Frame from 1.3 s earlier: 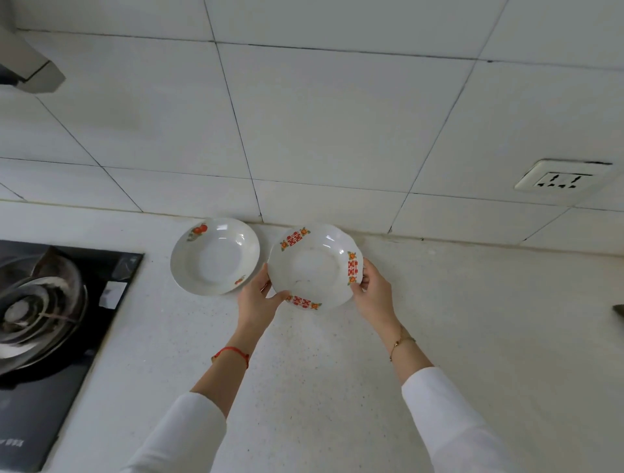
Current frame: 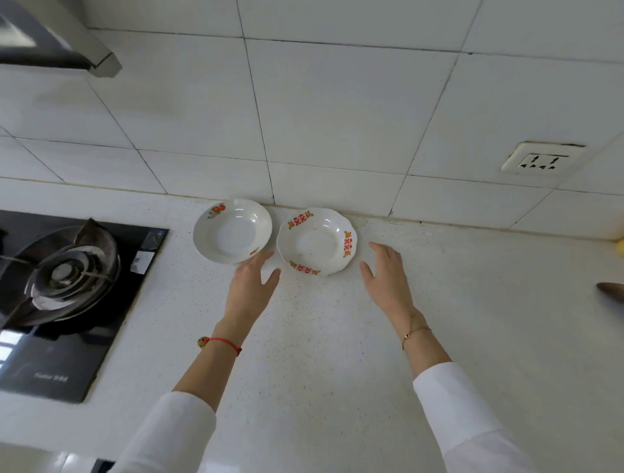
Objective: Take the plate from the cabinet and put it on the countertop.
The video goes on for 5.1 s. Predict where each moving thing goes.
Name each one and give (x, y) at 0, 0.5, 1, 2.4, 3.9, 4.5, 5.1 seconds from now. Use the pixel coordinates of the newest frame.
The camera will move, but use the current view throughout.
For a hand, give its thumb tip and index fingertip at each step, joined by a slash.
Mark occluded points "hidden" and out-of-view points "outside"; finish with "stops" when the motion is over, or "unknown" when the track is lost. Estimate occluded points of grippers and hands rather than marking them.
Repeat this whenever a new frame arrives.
white plate with blue flowers: hidden hidden hidden outside (387, 382) (386, 374) (366, 407)
left hand: (280, 271)/(272, 251) (255, 363)/(250, 331) outside outside (360, 394)/(352, 380) (363, 389)/(362, 381) (341, 428)/(339, 412)
right hand: (363, 262)/(372, 243) (382, 348)/(389, 318) outside outside (408, 406)/(414, 400) (406, 396)/(409, 389) (390, 431)/(390, 421)

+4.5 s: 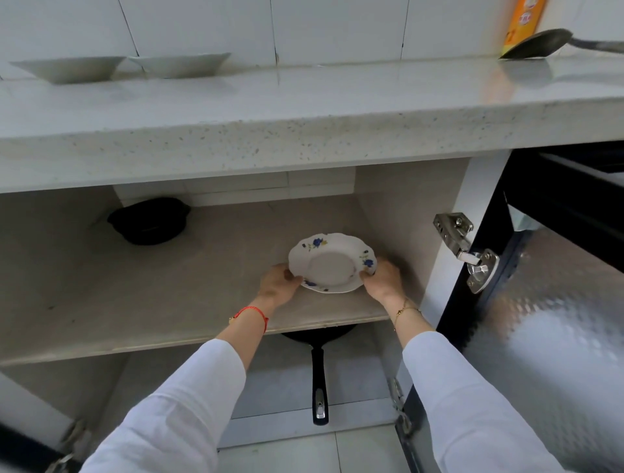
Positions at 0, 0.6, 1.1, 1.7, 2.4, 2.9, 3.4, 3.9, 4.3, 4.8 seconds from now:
white plate with blue flowers: (332, 262) (306, 294) (253, 336) (228, 347) outside hidden hidden hidden hidden outside
left hand: (299, 277)/(298, 274) (268, 325)/(264, 307) (201, 383)/(193, 350) (168, 405)/(156, 362) unknown
right hand: (363, 273)/(367, 269) (346, 304)/(344, 292) (301, 352)/(301, 324) (280, 363)/(283, 325) (159, 383)/(220, 248) unknown

